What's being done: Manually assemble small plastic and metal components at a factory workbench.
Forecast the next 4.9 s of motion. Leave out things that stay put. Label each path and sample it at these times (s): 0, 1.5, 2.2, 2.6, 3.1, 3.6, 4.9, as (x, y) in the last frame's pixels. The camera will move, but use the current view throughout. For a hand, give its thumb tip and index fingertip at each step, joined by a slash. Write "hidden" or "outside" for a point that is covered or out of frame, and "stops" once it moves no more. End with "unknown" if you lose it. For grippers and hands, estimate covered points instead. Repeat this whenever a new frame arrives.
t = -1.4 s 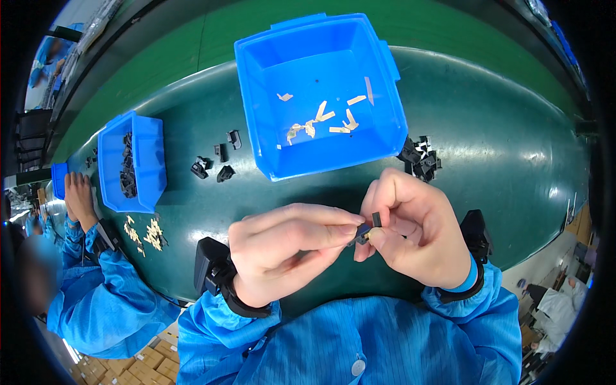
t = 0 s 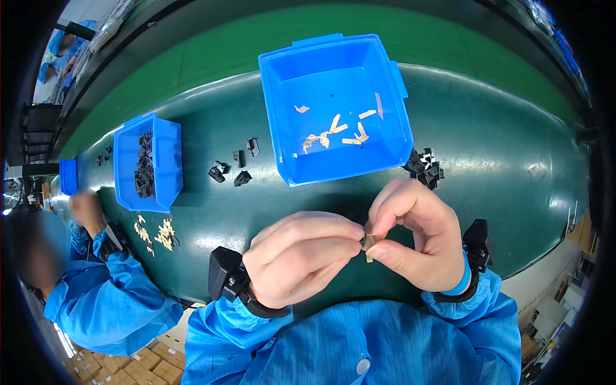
black plastic housing: (364, 241) (323, 203) (351, 227) (358, 242) (359, 236) (364, 246) (227, 171)
black and gold flex strip: (370, 247) (340, 212) (356, 242) (357, 239) (358, 236) (367, 243) hidden
left hand: (353, 247)/(349, 243) (332, 215)/(311, 195) (349, 235)/(337, 212) (359, 247)/(349, 226) (359, 239)/(353, 224) (365, 261)/(355, 244) (302, 210)/(294, 204)
right hand: (369, 247)/(379, 231) (389, 162)/(378, 148) (354, 249)/(361, 220) (372, 249)/(380, 238) (360, 238)/(371, 227) (361, 255)/(377, 242) (349, 236)/(352, 232)

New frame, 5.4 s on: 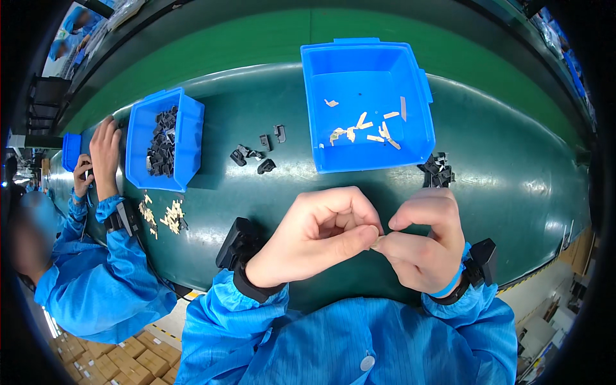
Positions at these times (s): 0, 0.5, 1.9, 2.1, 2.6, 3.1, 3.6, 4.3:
black and gold flex strip: (378, 242) (378, 216) (375, 213) (373, 213) (373, 215) (372, 214) (371, 214) (365, 212)
left hand: (374, 232)/(375, 231) (366, 216)/(371, 212) (364, 218)/(366, 211) (361, 218)/(363, 214) (362, 220)/(364, 214) (362, 220)/(363, 213) (361, 219)/(362, 212) (357, 211)/(348, 209)
right hand: (380, 241)/(380, 242) (380, 226)/(389, 214) (380, 218)/(386, 212) (380, 220)/(385, 214) (378, 218)/(388, 215) (374, 218)/(385, 213) (375, 216)/(383, 212) (379, 224)/(377, 216)

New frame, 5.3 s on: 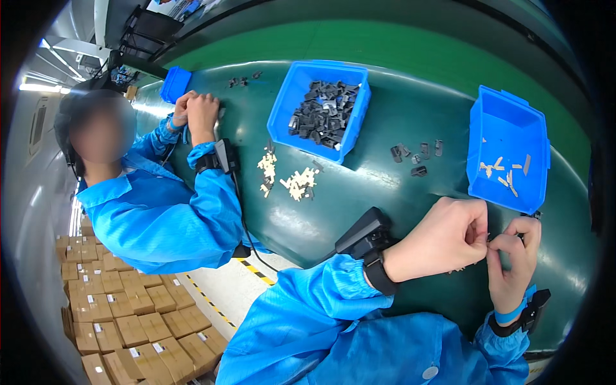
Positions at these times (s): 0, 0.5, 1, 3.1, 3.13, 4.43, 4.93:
left hand: (482, 241)/(475, 239) (481, 241)/(474, 238) (480, 245)/(474, 239) (480, 244)/(475, 239) (480, 245)/(475, 240) (499, 183)/(518, 186) (502, 267)/(512, 261)

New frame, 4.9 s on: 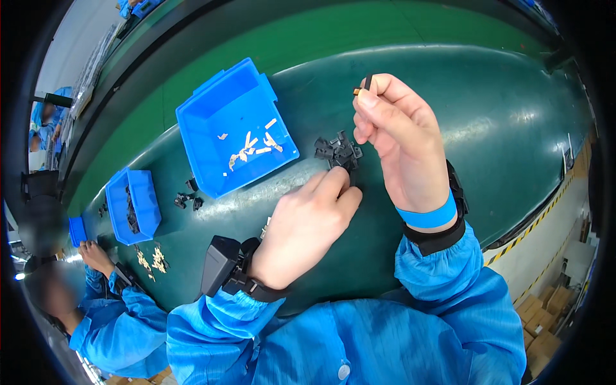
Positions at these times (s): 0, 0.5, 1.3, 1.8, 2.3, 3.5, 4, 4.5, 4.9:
black and gold flex strip: (365, 86) (304, 179) (297, 200) (297, 202) (295, 203) (286, 206) (285, 209) (274, 228) (273, 221)
black plastic housing: (306, 203) (267, 208) (252, 207) (258, 210) (259, 211) (253, 216) (252, 219) (243, 221) (247, 221)
left hand: (346, 211)/(350, 198) (276, 210)/(266, 203) (272, 217)/(248, 204) (273, 217)/(248, 206) (273, 217)/(249, 208) (271, 224)/(254, 221) (287, 234)/(270, 206) (270, 228)/(254, 223) (270, 225)/(255, 220)
right hand: (366, 95)/(363, 98) (304, 186)/(315, 187) (295, 213)/(300, 205) (295, 214)/(300, 205) (294, 216)/(300, 207) (285, 211)/(293, 208) (286, 219)/(286, 213) (279, 227)/(281, 213) (280, 229)/(277, 214)

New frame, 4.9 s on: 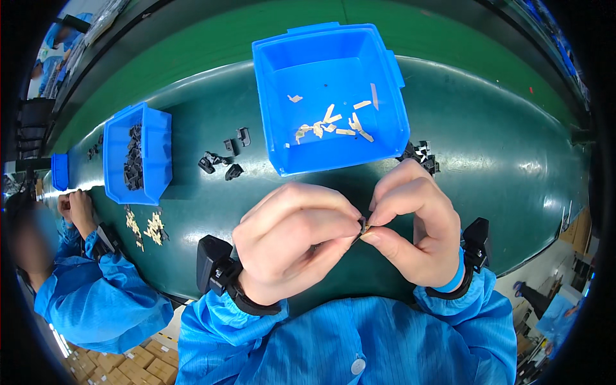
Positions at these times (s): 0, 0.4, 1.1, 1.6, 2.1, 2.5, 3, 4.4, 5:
black and gold flex strip: (365, 226) (365, 223) (365, 220) (334, 191) (340, 197) (369, 226) (385, 250) (364, 205) hidden
black plastic housing: (361, 227) (362, 222) (363, 217) (320, 183) (338, 191) (355, 210) (368, 234) (366, 205) (221, 153)
left hand: (351, 228)/(351, 223) (351, 224)/(348, 220) (350, 217)/(350, 215) (321, 190)/(303, 180) (345, 212)/(316, 188) (353, 218)/(340, 196) (360, 246)/(358, 223) (331, 212)/(323, 206) (203, 161)/(198, 146)
right hand: (365, 235)/(377, 220) (363, 231)/(377, 218) (364, 226)/(380, 216) (377, 180)/(391, 176) (390, 176)/(382, 152) (354, 236)/(365, 208) (370, 266)/(389, 235) (362, 220)/(372, 210) (328, 250)/(329, 240)

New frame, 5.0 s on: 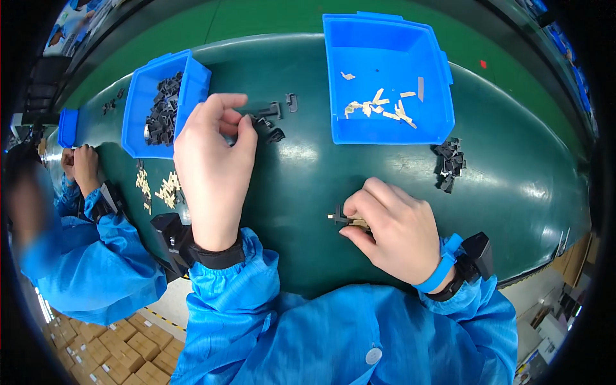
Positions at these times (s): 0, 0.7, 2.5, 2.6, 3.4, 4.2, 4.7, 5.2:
black and gold flex strip: (342, 218) (372, 214) (389, 191) (388, 191) (385, 207) (380, 197) (381, 198) hidden
left hand: (241, 121)/(239, 105) (357, 191)/(354, 188) (375, 196)/(378, 187) (374, 197)/(377, 187) (378, 204)/(373, 200) (371, 191)/(368, 191) (370, 195)/(366, 193) (358, 118)/(356, 112)
right hand: (354, 229)/(360, 217) (370, 223)/(385, 213) (389, 197)/(398, 190) (388, 197)/(398, 190) (389, 210)/(395, 203) (389, 207)/(392, 198) (390, 209)/(392, 199) (495, 168)/(510, 164)

